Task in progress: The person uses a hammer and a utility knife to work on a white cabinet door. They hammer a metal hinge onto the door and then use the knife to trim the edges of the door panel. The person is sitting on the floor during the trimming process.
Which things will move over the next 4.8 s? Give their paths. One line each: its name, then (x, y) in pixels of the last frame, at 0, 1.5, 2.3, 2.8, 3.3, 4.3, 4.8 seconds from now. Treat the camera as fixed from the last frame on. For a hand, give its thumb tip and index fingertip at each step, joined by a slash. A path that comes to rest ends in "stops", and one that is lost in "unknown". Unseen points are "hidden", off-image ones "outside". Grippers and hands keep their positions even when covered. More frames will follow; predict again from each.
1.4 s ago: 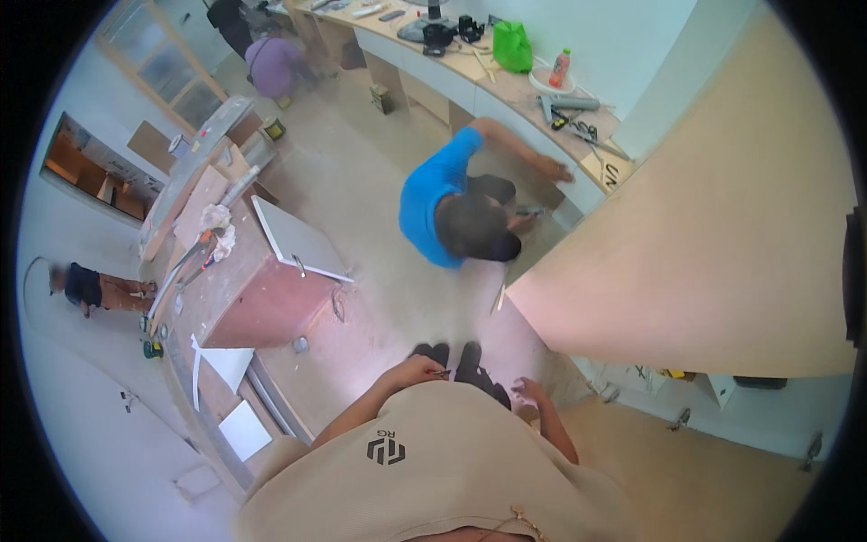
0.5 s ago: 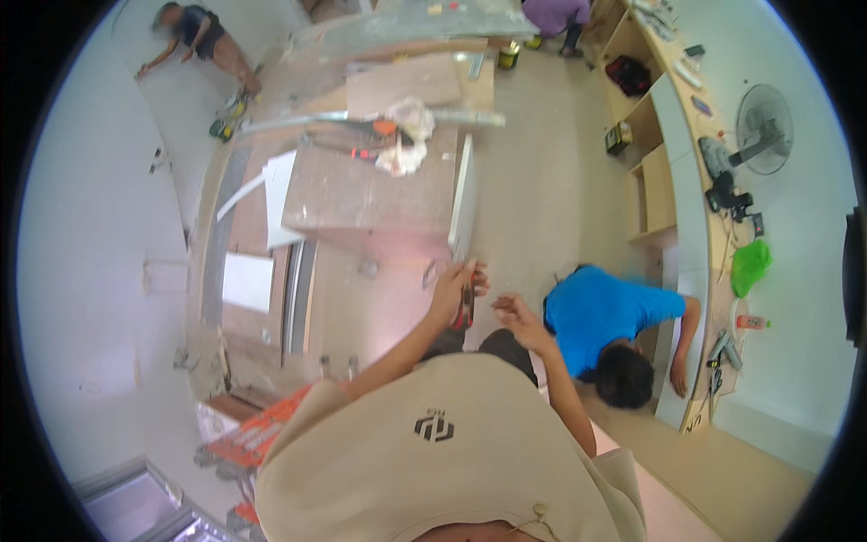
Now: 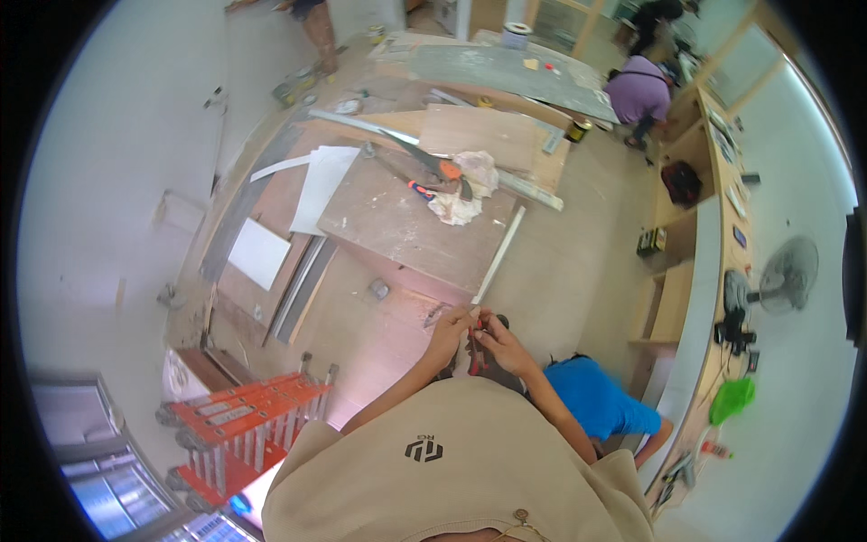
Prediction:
red and black utility knife: (474, 350) (491, 334) (481, 336) (463, 333) (449, 337) (480, 319) (474, 331)
left hand: (475, 313)/(484, 315) (480, 334)/(474, 333) (474, 329)/(470, 328) (451, 322)/(446, 323) (435, 322)/(430, 326) (460, 292)/(452, 294) (468, 267)/(465, 248)
right hand: (477, 332)/(473, 317) (495, 342)/(496, 341) (481, 339)/(487, 343) (474, 350)/(463, 326) (456, 343)/(458, 332) (475, 321)/(481, 305) (476, 315)/(466, 305)

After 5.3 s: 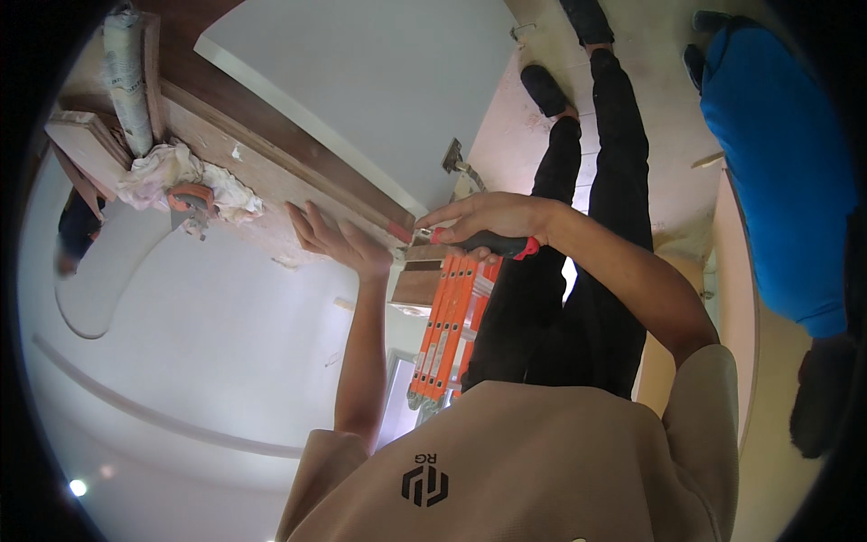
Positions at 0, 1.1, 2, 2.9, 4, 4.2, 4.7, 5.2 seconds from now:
red and black utility knife: (480, 241) (485, 263) (481, 224) hidden hidden hidden hidden hidden
left hand: (348, 224)/(304, 200) (351, 220)/(318, 195) (375, 192)/(341, 170) (403, 186)/(357, 159) unknown
right hand: (442, 240)/(418, 233) (438, 244)/(430, 228) (436, 205)/(430, 187) unknown

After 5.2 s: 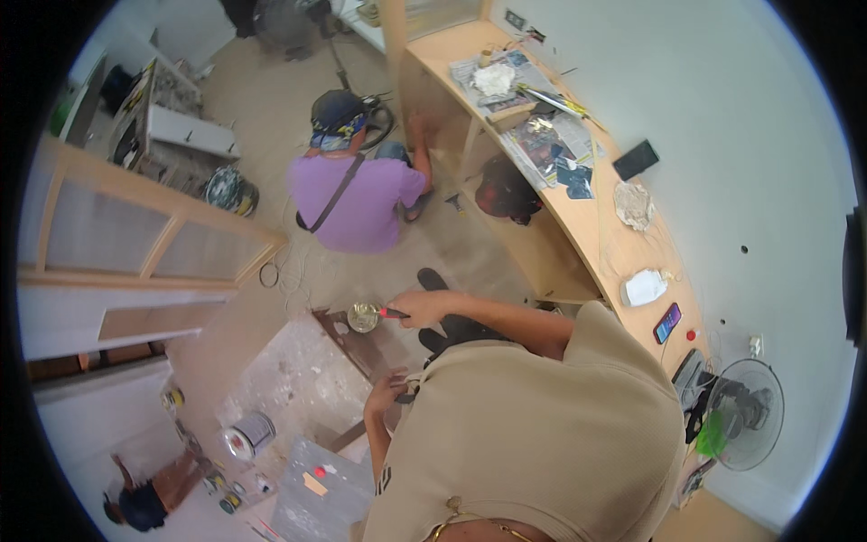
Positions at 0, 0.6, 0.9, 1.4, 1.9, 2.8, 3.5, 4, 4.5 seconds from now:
red and black utility knife: (393, 313) (565, 274) (595, 305) (643, 263) (733, 175) (754, 220) (754, 202) (634, 221) (625, 210)
claw hammer with wooden handle: (516, 110) (516, 110) (516, 110) (516, 110) (526, 112) (532, 75) (509, 57) (510, 63) (521, 79)
left hand: (407, 386)/(406, 372) (499, 161)/(489, 141) (513, 138)/(504, 120) (529, 153)/(518, 143) (516, 125)/(509, 112) (528, 86)/(524, 81) (517, 75)/(513, 73) (507, 65)/(510, 64) (506, 84)/(516, 88)
right hand: (403, 329)/(392, 315) (552, 265)/(555, 259) (586, 291)/(590, 290) (642, 249)/(645, 242) unknown

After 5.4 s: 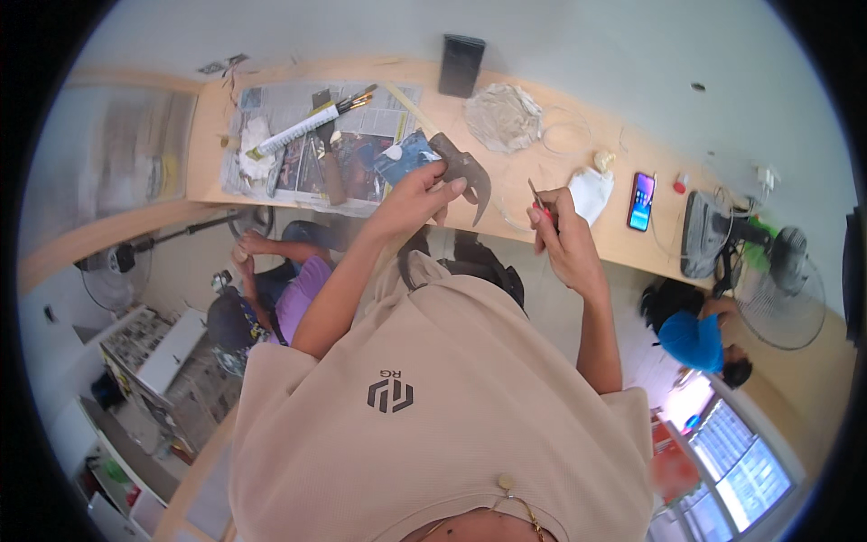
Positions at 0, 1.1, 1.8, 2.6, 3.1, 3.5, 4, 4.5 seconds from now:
red and black utility knife: (545, 214) (618, 275) (614, 269) (607, 273) (604, 274) (603, 275) (542, 238) (483, 224)
claw hammer with wooden handle: (440, 196) (530, 250) (523, 244) (513, 250) (514, 254) (514, 260) (466, 237) (419, 232)
left hand: (464, 184)/(467, 181) (545, 248)/(527, 186) (549, 240)/(524, 190) (540, 245)/(516, 199) (542, 247)/(517, 204) (541, 250)/(525, 233) (494, 192)/(486, 197) (436, 185)/(439, 195)
right hand: (532, 214)/(540, 208) (591, 267)/(586, 265) (586, 258)/(580, 262) (578, 261)/(574, 260) (574, 261)/(569, 260) (572, 267)/(565, 267) (522, 215)/(527, 237) (465, 202)/(465, 216)

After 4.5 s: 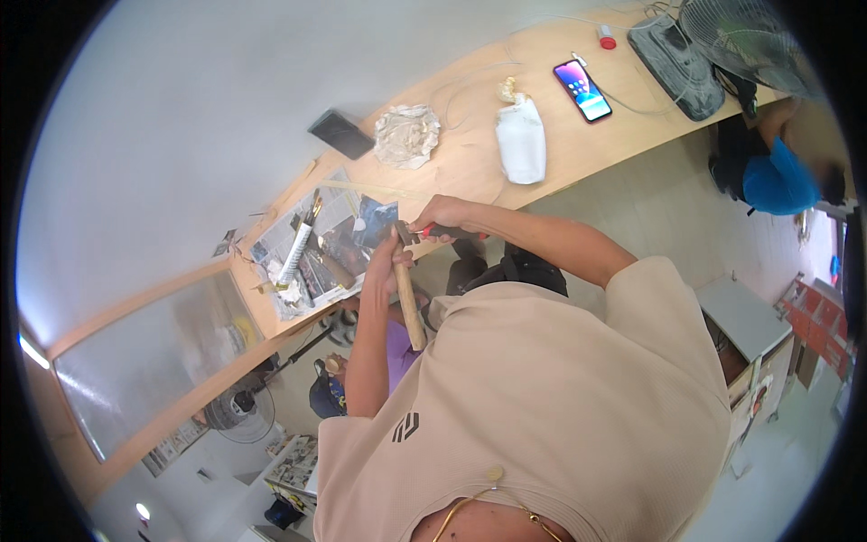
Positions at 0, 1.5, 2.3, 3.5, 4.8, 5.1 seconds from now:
red and black utility knife: (442, 232) (468, 209) (464, 207) (481, 268) (704, 405) (737, 388)
claw hammer with wooden handle: (404, 271) (414, 240) (402, 214) (443, 238) (719, 327) (768, 310)
left hand: (392, 228)/(402, 233) (421, 195)/(419, 209) (417, 177)/(410, 192) (461, 215)/(458, 229) (748, 330)/(741, 330) (780, 316)/(783, 308)
right hand: (411, 227)/(422, 236) (438, 200)/(455, 210) (432, 188)/(444, 202) (473, 238)/(470, 252) (714, 395)/(715, 392) (748, 382)/(749, 375)

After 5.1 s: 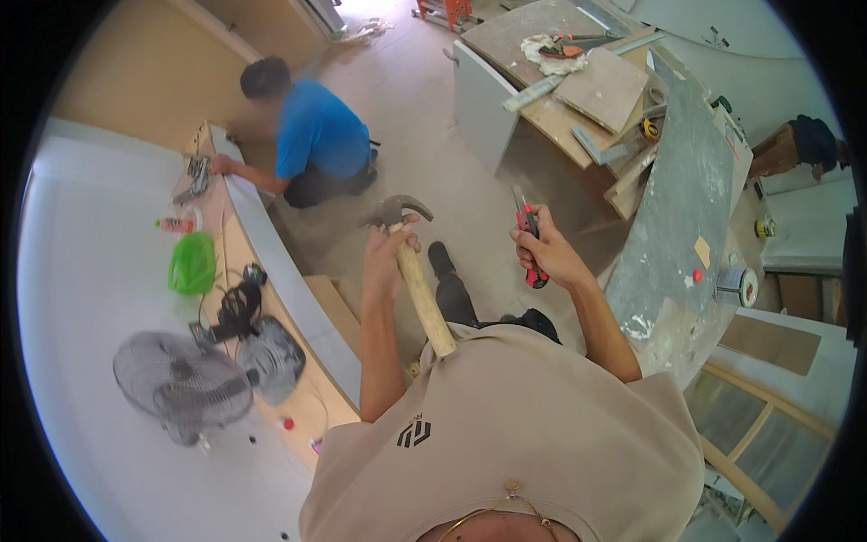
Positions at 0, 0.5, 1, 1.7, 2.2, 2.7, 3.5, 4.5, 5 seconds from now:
red and black utility knife: (531, 244) (454, 66) outside outside outside (526, 45) outside outside outside
claw hammer with wooden handle: (408, 260) (365, 70) outside outside (524, 1) (546, 16) (546, 16) (546, 16) hidden
left hand: (404, 228)/(395, 219) (371, 50)/(368, 38) outside outside outside outside outside outside outside/(577, 3)
right hand: (517, 228)/(510, 216) (454, 51)/(448, 49) outside outside outside (527, 41)/(533, 51) outside outside outside

